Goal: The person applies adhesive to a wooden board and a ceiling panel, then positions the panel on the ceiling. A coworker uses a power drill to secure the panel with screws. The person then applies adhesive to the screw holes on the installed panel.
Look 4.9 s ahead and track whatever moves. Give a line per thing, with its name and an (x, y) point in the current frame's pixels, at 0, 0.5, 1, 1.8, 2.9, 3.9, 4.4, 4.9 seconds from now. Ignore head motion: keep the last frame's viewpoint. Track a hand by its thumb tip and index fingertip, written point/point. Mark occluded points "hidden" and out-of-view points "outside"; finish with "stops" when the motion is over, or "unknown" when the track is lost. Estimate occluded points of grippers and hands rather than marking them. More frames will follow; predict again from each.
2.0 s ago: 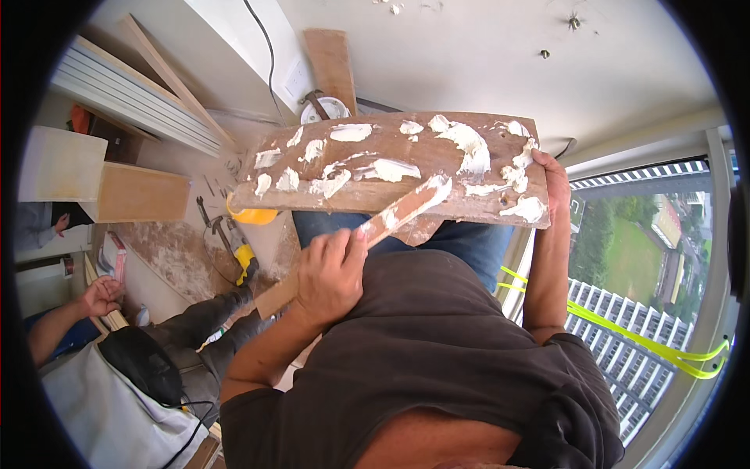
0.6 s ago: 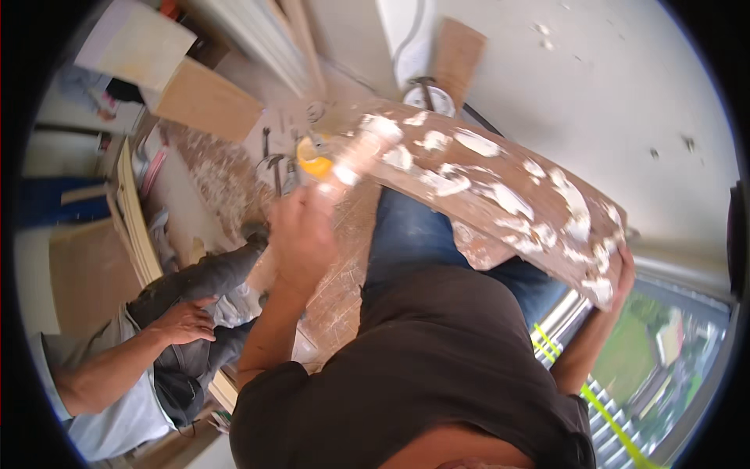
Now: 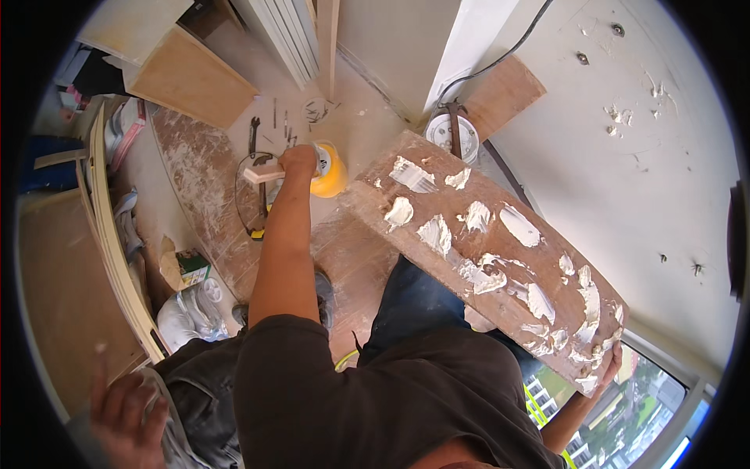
wooden panel with one white face: (498, 249) (496, 251) (514, 245) (597, 237) (636, 204) (653, 250) (686, 316) (649, 279)
flat wooden adhesive spreading stick: (281, 170) (292, 195) stops
left hand: (307, 161)/(306, 160) (350, 161)/(366, 144) (331, 114)/(368, 106) (321, 35)/(355, 74) outside unknown
right hand: (617, 342)/(608, 321) (615, 335)/(607, 315) (629, 336)/(604, 324) (694, 351)/(682, 313) (707, 309)/(686, 285) (689, 334)/(671, 306) (674, 406)/(689, 365) (652, 360)/(656, 328)

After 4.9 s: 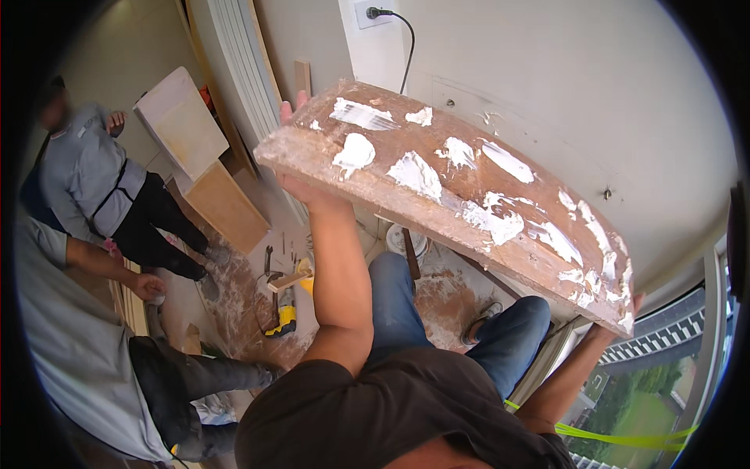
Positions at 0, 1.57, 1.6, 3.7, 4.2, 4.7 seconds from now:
wooden panel with one white face: (469, 193) (419, 180) (421, 179) (580, 230) (561, 211) (534, 165)
left hand: (265, 153)/(289, 105) (308, 83)/(341, 63) (304, 81)/(339, 61) (440, 244)/(456, 259) (450, 164)/(442, 173) (440, 109)/(434, 127)
right hand: (640, 296)/(626, 273) (544, 274)/(529, 256) (539, 274)/(524, 256) (711, 139)/(712, 159) (719, 230)/(713, 239) (662, 201)/(662, 212)

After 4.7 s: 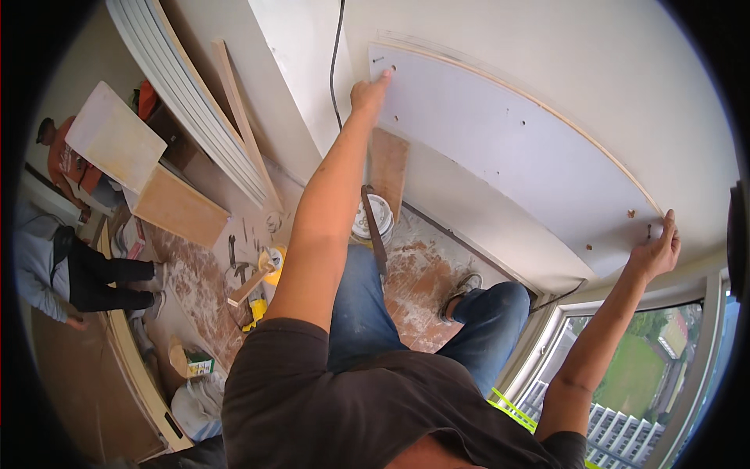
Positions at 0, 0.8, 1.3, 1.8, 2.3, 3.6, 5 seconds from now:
left hand: (389, 72)/(383, 94) (406, 70)/(396, 92) (408, 69)/(395, 88) (410, 71)/(399, 93) (410, 74)/(396, 92) (411, 68)/(397, 87) (398, 69)/(384, 89)
right hand: (672, 212)/(669, 223) (673, 206)/(672, 215) (674, 207)/(674, 216) (672, 206)/(670, 215) (671, 209)/(669, 213) (667, 205)/(665, 214) (652, 199)/(651, 210)

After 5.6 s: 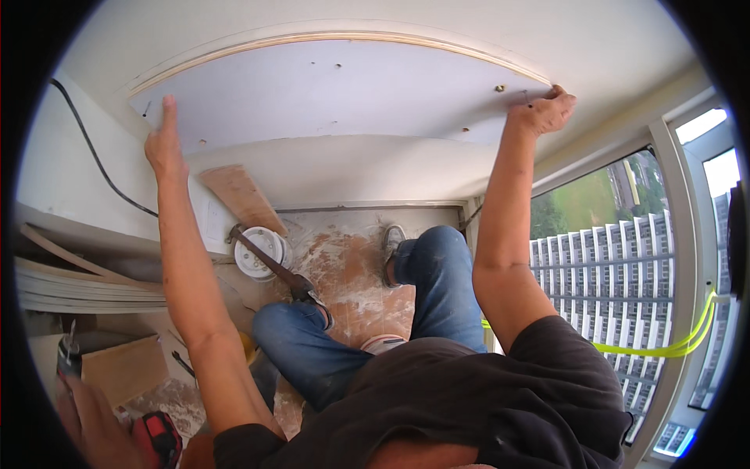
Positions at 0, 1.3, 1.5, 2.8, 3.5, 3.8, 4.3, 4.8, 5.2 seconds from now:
wooden panel with one white face: (334, 91) (310, 91) (314, 83) (337, 85) (328, 81) (327, 85) stops
left hand: (169, 98)/(179, 117) (214, 115)/(169, 146) (227, 125)/(233, 146) (279, 122)/(236, 145) (234, 122)/(239, 129) stops
right hand: (571, 100)/(553, 89) (316, 65)/(323, 19) (317, 61)/(329, 12) (320, 60)/(320, 28) (323, 60)/(320, 32) (323, 59)/(321, 29) (319, 60)/(319, 32) (320, 59)/(321, 37) (318, 60)/(318, 38)

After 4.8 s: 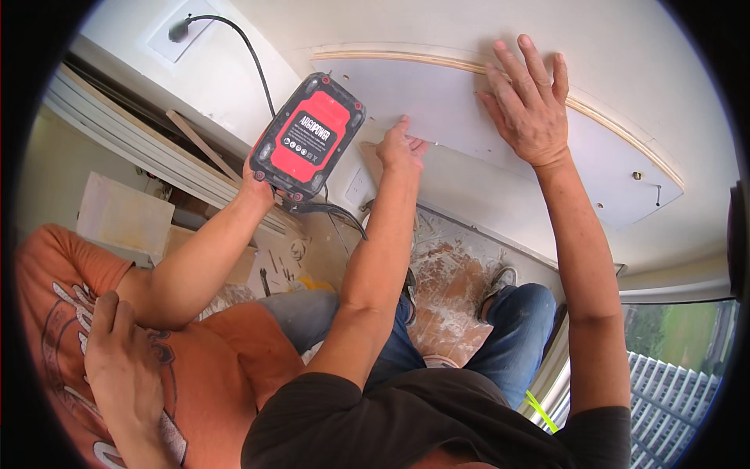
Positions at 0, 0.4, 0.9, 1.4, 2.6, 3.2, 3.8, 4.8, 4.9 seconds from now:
wooden panel with one white face: (495, 117) (494, 119) (496, 114) (507, 120) (504, 105) (498, 103) stops
left hand: (404, 116)/(405, 119) (402, 115)/(404, 119) (427, 114)/(391, 123) (509, 108)/(424, 75) (411, 203)/(368, 182) (494, 268)/(495, 223) (576, 252)/(583, 225) (574, 258)/(582, 232) (570, 257)/(580, 232)
right hand: (487, 91)/(490, 72) (485, 92)/(487, 72) (488, 95)/(487, 70) (550, 150)/(559, 135) (636, 180)/(608, 191) (638, 178)/(615, 190) (637, 180)/(611, 197) unknown

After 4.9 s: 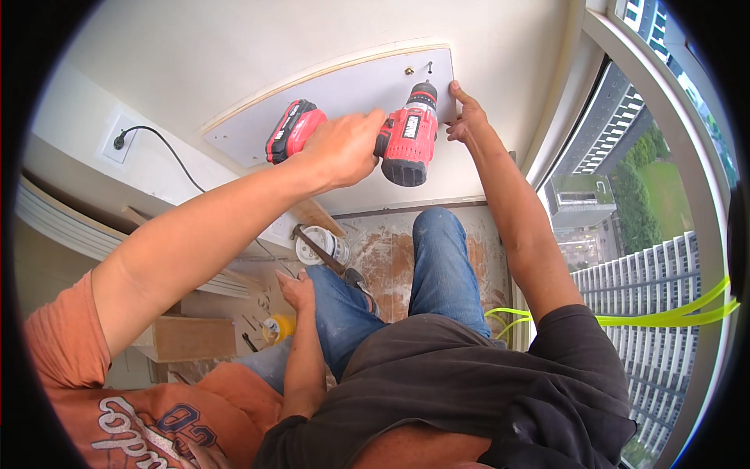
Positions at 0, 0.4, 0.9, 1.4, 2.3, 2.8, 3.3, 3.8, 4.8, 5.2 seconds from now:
left hand: (370, 149)/(371, 132) (373, 146)/(372, 129) (377, 158)/(374, 139) (380, 176)/(374, 156) (428, 103)/(416, 89) (405, 138)/(392, 127) (313, 239)/(283, 239) (286, 289)/(282, 298) (306, 250)/(285, 245) (305, 257)/(286, 250)

